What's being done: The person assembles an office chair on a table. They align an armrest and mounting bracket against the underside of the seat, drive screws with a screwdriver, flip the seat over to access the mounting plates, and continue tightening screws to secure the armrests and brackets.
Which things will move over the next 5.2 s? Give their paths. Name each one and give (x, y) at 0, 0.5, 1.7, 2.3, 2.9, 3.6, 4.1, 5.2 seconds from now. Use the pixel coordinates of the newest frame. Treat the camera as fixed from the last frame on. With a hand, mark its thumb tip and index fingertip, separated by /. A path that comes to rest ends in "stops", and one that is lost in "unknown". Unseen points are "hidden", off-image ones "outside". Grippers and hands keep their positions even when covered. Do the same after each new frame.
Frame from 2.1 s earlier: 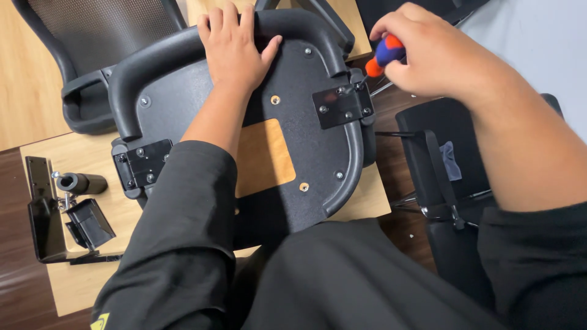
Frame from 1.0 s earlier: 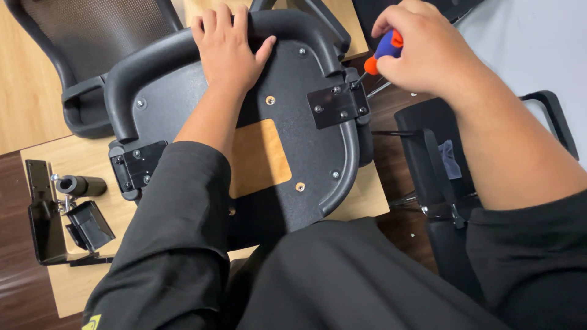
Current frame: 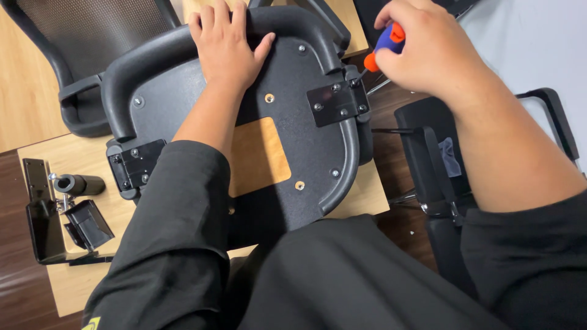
orange and blue screwdriver: (380, 52) (382, 51) (412, 104) (383, 128) (389, 127) (426, 94) (408, 77) (394, 80)
black chair seat: (241, 126) (242, 125) (242, 126) (227, 130) (235, 132) (213, 123) (203, 119) (204, 110)
black loop armrest: (364, 124) (364, 124) (364, 124) (367, 123) (376, 123) (363, 118) stops
small black screw: (353, 82) (355, 83) (366, 81) stops
left hand: (272, 35)/(240, 4) (273, 35)/(241, 5) (272, 35)/outside (382, 181)/(364, 172) (382, 145)/(366, 130) (344, 131)/(326, 122) (344, 126)/(351, 134) (347, 124)/(324, 121)
right hand: (381, 46)/(386, 29) (381, 48)/(387, 29) (403, 66)/(401, 63) (353, 87)/(350, 100) (359, 84)/(357, 101) (447, 52)/(441, 52) (420, 38)/(419, 38) (396, 76)/(395, 56)

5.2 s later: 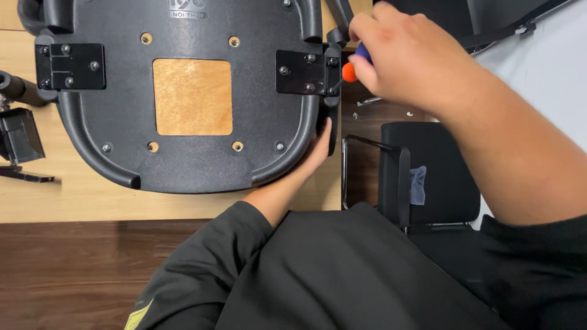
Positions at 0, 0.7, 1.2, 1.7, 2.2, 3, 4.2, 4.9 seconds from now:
orange and blue screwdriver: (355, 65) (355, 68) (352, 63) (350, 66) (348, 64) (348, 57) (358, 123) (360, 122)
left hand: (329, 120)/(310, 113) (320, 114)/(311, 103) (332, 116)/(311, 100) (333, 116)/(309, 99) (334, 117)/(310, 101) (335, 115)/(310, 99) (341, 127)/(323, 104) (246, 172)/(276, 163)
right hand: (358, 61)/(361, 40) (357, 66)/(349, 42) (352, 52)/(353, 47) (344, 47)/(354, 41) (337, 47)/(353, 40) (340, 61)/(341, 41) (328, 72)/(331, 90) (334, 67)/(337, 87)

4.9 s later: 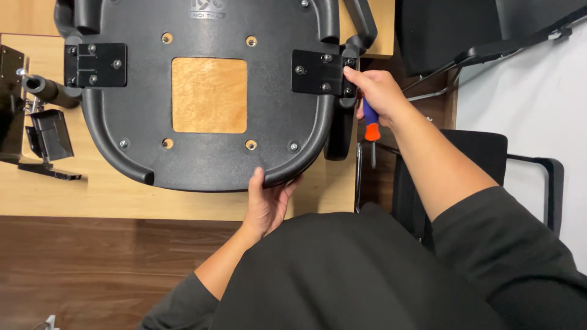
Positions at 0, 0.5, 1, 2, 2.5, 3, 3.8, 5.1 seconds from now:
black chair seat: (209, 61) (213, 48) (221, 43) (220, 46) (219, 44) (219, 44) (220, 47) (216, 44)
small black screw: (350, 62) (351, 51) (350, 48) (352, 47) (352, 49) (353, 46) (354, 50) hidden
small black screw: (348, 91) (348, 91) (348, 91) (348, 91) (348, 91) (348, 91) (348, 91) (344, 77)
left hand: (258, 167)/(287, 161) (266, 156)/(278, 152) (269, 145)/(280, 142) (270, 150)/(284, 148) stops
right hand: (348, 69)/(350, 89) (350, 56)/(359, 48) (355, 54)/(353, 43) (356, 57)/(357, 41) (358, 54)/(354, 39) (357, 54)/(356, 42) (359, 56)/(356, 43) (352, 84)/(361, 71)

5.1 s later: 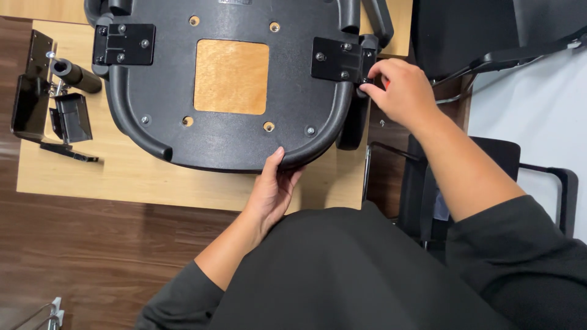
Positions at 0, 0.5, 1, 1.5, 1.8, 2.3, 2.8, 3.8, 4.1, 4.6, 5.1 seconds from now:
orange and blue screwdriver: hidden (398, 120) (389, 127) (397, 128) hidden hidden hidden (378, 100) stops
small black screw: (365, 81) (366, 80) (363, 83) (360, 87) stops
right hand: (364, 89)/(374, 77) (364, 83)/(374, 79) (358, 91)/(372, 101) (354, 99)/(370, 94) (356, 95)/(365, 84) (358, 96)/(361, 83) (358, 96)/(366, 90) (355, 100)/(359, 86) (358, 97)/(359, 85) (355, 101)/(365, 86) (359, 98)/(360, 84)

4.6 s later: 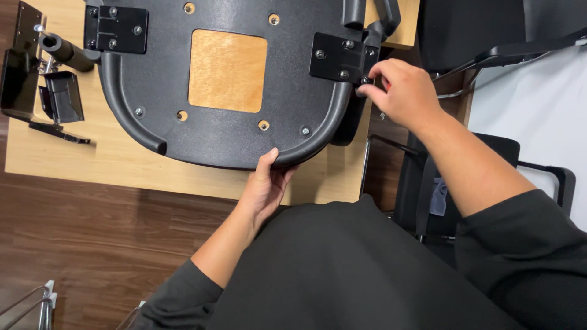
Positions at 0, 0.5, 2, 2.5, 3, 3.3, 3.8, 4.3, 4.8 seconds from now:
orange and blue screwdriver: (388, 88) (388, 91) (389, 90) (394, 110) (398, 104) (395, 127) (380, 135) (437, 145) (462, 157)
black chair seat: (230, 36) (230, 34) (229, 36) (229, 36) (230, 38) (229, 36) (229, 37) (236, 40) (270, 80)
black loop armrest: (354, 100) (354, 100) (354, 100) (354, 100) (354, 100) (354, 100) (363, 98) (405, 117) (430, 140)
left hand: (274, 149)/(289, 149) (275, 150)/(289, 150) (274, 151)/(288, 150) (274, 152)/(288, 151) (275, 154)/(289, 152) (274, 153)/(289, 151) (271, 153)/(286, 151) (267, 154)/(281, 154) (299, 170)/(302, 171)
right hand: (362, 92)/(373, 77) (367, 89)/(368, 75) (363, 90)/(371, 78) (366, 88)/(374, 80) (374, 66)/(370, 64) (387, 86)/(382, 89) (354, 107)/(358, 108) (400, 125)/(403, 123) (431, 127)/(428, 127)

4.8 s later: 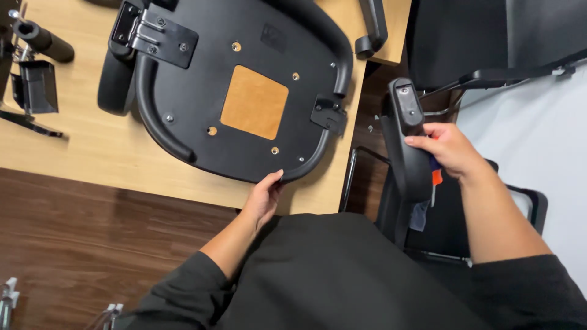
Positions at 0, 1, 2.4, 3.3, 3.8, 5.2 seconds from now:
orange and blue screwdriver: (436, 171) (149, 103) hidden hidden hidden outside
black chair seat: (255, 78) (312, 72) stops
black loop armrest: (407, 156) outside outside outside outside outside
left hand: (279, 172)/(282, 173) (103, 75)/(164, 62) (163, 83)/(163, 78) (190, 30)/(189, 42) (232, 39)/(243, 46) (162, 33)/(177, 35)
right hand: (409, 140)/(406, 140) (90, 99)/(109, 105) (182, 22)/(192, 23) (200, 24)/(208, 19) (212, 10)/(223, 1) (189, 20)/(189, 13)

